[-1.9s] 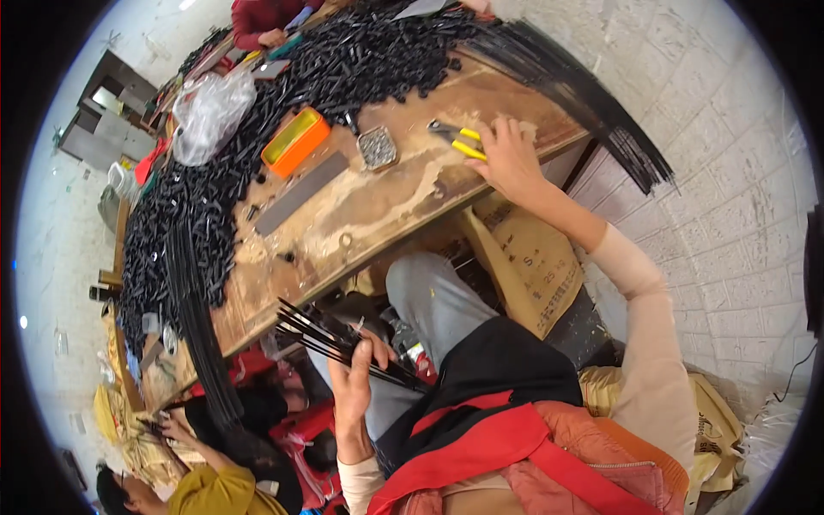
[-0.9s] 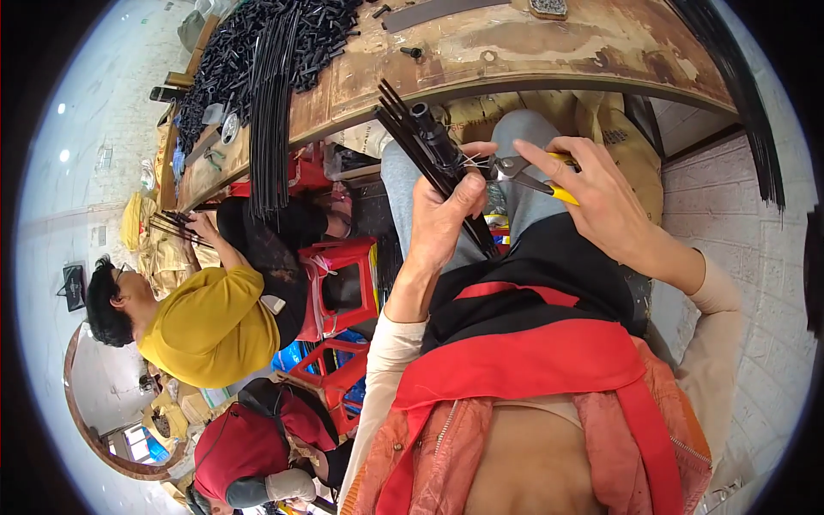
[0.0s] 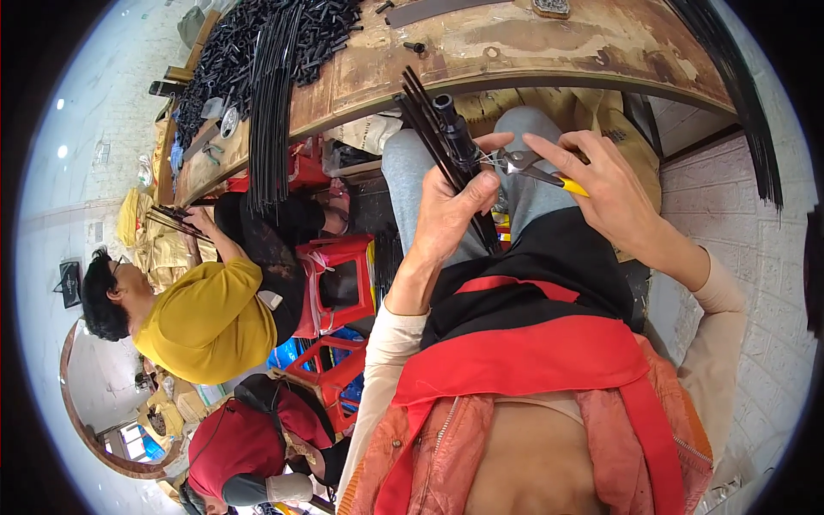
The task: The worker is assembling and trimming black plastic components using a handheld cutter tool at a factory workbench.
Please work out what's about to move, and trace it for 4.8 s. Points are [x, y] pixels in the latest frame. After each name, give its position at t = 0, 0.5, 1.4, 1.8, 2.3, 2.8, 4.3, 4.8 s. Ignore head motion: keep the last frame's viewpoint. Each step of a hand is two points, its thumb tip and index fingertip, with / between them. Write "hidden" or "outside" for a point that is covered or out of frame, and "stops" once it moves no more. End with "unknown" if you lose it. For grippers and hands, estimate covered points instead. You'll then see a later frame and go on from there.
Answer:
yellow-handled end cutters: [551, 175] [556, 176] [573, 154] [532, 146] [549, 176] [529, 195] [515, 175] [508, 149]
black umbrella rib assembly: [457, 161] [449, 161] [451, 149] [454, 152] [461, 156] [447, 158] [450, 165] [435, 161]
left hand: [497, 171]/[499, 139] [486, 170]/[495, 136] [493, 154]/[499, 126] [489, 160]/[497, 127] [498, 175]/[508, 143] [480, 177]/[502, 148] [482, 174]/[476, 171] [468, 168]/[465, 172]
right hand: [579, 178]/[534, 141] [581, 179]/[538, 138] [592, 176]/[557, 125] [558, 159]/[518, 119] [573, 220]/[552, 195] [565, 236]/[555, 206] [530, 179]/[589, 214] [556, 170]/[508, 123]

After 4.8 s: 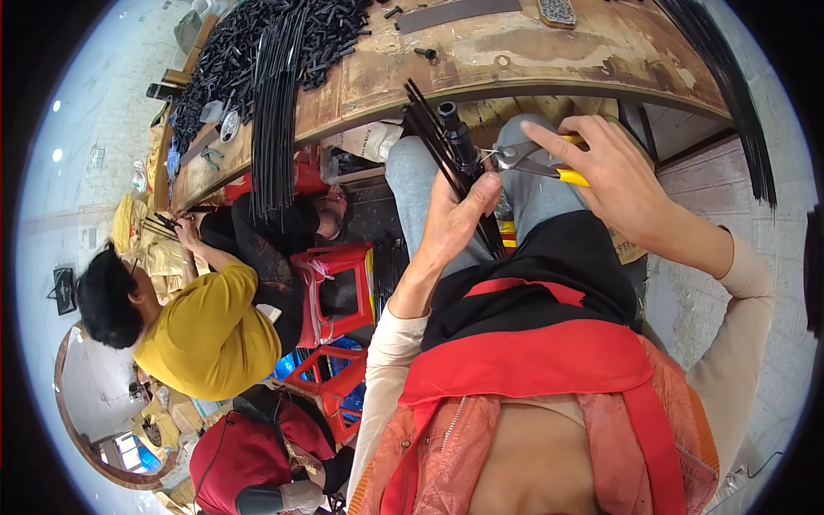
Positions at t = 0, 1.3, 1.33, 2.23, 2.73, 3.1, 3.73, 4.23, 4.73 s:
yellow-handled end cutters: [559, 158] [568, 150] [568, 147] [561, 195] [554, 182] [544, 206] [553, 205] [572, 20] [567, 8]
black umbrella rib assembly: [461, 167] [483, 163] [483, 161] [466, 169] [460, 166] [462, 179] [465, 180] [453, 141] [458, 134]
left hand: [496, 174]/[490, 178] [512, 163]/[505, 165] [512, 159]/[504, 162] [506, 178]/[515, 149] [493, 168]/[504, 149] [493, 189]/[497, 171] [498, 196]/[495, 183] [477, 137]/[491, 124] [483, 130]/[496, 127]
right hand: [576, 178]/[534, 131] [579, 179]/[571, 130] [579, 170]/[572, 125] [574, 234]/[563, 201] [571, 211]/[558, 174] [535, 222]/[542, 231] [550, 209]/[570, 249] [589, 30]/[581, 22] [574, 13]/[565, 8]

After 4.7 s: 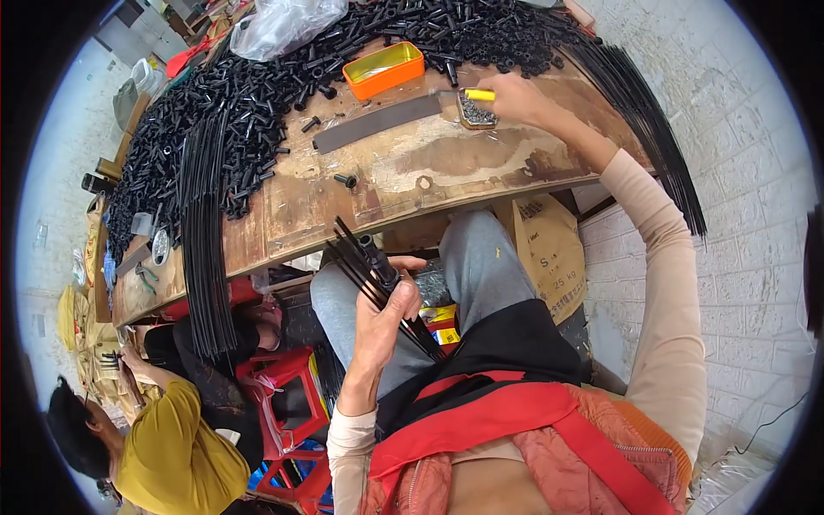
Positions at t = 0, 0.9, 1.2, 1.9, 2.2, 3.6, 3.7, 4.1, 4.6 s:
yellow-handled end cutters: [482, 97] [493, 73] [492, 78] [492, 74] [489, 77] [445, 299] [443, 301] stops
black umbrella rib assembly: [384, 283] [374, 336] [376, 331] [403, 314] [394, 325] [383, 346] stops
left hand: [407, 280]/[419, 265] [400, 329]/[407, 309] [404, 322]/[411, 305] [432, 305]/[435, 290] [421, 316]/[424, 298] [362, 355]/[399, 288] [360, 358]/[397, 290] stops
right hand: [488, 101]/[479, 96] [475, 81]/[477, 83] [474, 86]/[475, 89] [471, 84]/[470, 89] [466, 93]/[470, 95] [409, 331]/[403, 325] stops

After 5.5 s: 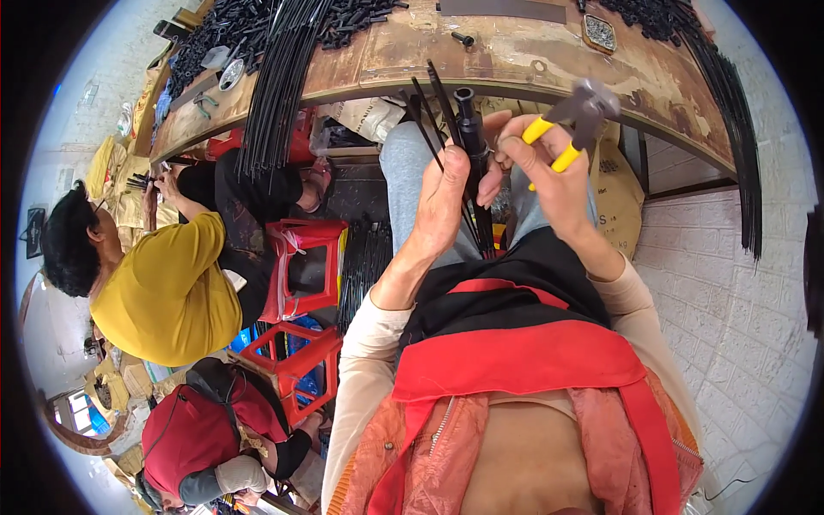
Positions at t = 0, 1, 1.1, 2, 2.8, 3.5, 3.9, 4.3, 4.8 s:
yellow-handled end cutters: [560, 136] [575, 140] [572, 137] [565, 201] [591, 169] [617, 75] stops
black umbrella rib assembly: [470, 161] [476, 162] [474, 162] [483, 166] [495, 156] [389, 122] [569, 182] [575, 156] [543, 160]
left hand: [451, 149]/[501, 121] [460, 150]/[503, 122] [458, 148]/[499, 120] [466, 144]/[515, 161] [478, 140]/[526, 147] [208, 129]/[255, 73] [422, 128]/[441, 123] [429, 145]/[439, 140] [535, 149]/[537, 118]
right hand: [509, 144]/[503, 136] [509, 157]/[518, 142] [507, 157]/[514, 141] [560, 210]/[544, 188] [585, 189]/[586, 185] [535, 240]/[515, 220] [690, 158]/[695, 132] [652, 189]/[653, 147] [550, 162]/[544, 125]

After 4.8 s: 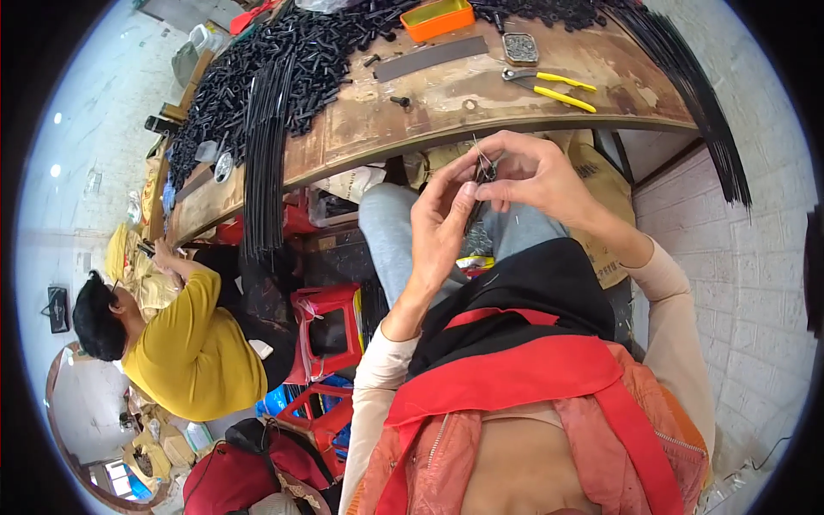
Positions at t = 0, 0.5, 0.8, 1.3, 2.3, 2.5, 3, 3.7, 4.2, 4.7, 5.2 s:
black umbrella rib assembly: [480, 193] [480, 231] [474, 236] [468, 231] [478, 193] [476, 196] [499, 206] [499, 218] [503, 214] [533, 209] [553, 188]
small black plastic notched cap: hidden hidden hidden hidden [546, 20] [544, 31] [519, 126] [531, 142] [529, 150] [571, 151] [573, 134]
left hand: [472, 186]/[470, 156] [477, 210]/[466, 200] [473, 210]/[471, 193] [463, 204]/[463, 194] [475, 177]/[460, 178] [478, 171]/[460, 172] [521, 180]/[522, 140] [522, 183]/[524, 152] [529, 181]/[529, 158] [552, 170]/[557, 162] [570, 168]/[553, 154]
right hand: [482, 195]/[471, 163] [488, 220]/[491, 197] [485, 225]/[495, 200] [485, 213]/[495, 189] [544, 27]/[544, 20] [528, 50]/[522, 43] [534, 131]/[524, 117] [539, 142]/[537, 136] [545, 160]/[542, 146] [579, 172]/[584, 145] [579, 156]/[579, 130]

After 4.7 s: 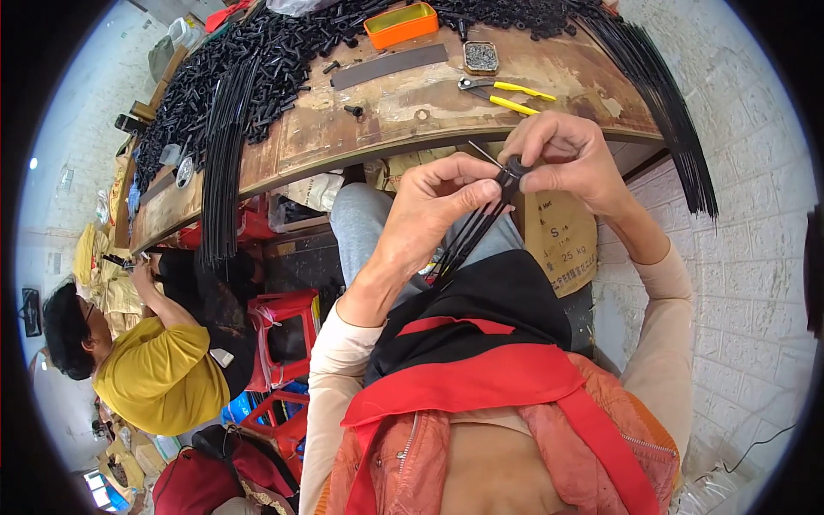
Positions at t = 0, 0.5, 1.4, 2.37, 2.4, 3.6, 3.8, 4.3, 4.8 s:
yellow-handled end cutters: [505, 94] [505, 94] [505, 94] [505, 94] [495, 92] [431, 197] [437, 207] [457, 239] [444, 224]
black umbrella rib assembly: [472, 227] [496, 204] [401, 201] [376, 204] [379, 206] [379, 268] [376, 266] [386, 273] [375, 270]
small black plastic notched cap: [515, 166] [519, 148] [370, 125] [345, 159] [350, 159] [364, 217] [365, 217] [385, 228] [368, 223]
left hand: [493, 187]/[500, 178] [516, 183]/[498, 169] [387, 145]/[377, 115] [369, 160]/[376, 159] [374, 161]/[379, 165] [395, 223]/[396, 182] [393, 223]/[398, 184] [416, 249]/[420, 204] [394, 238]/[411, 201]
right hand: [523, 188]/[529, 160] [524, 171]/[526, 144] [396, 199]/[402, 196] [497, 116]/[501, 90] [499, 114]/[504, 87] [467, 179]/[417, 148] [458, 195]/[434, 166] [476, 266]/[464, 218] [489, 241]/[467, 202]

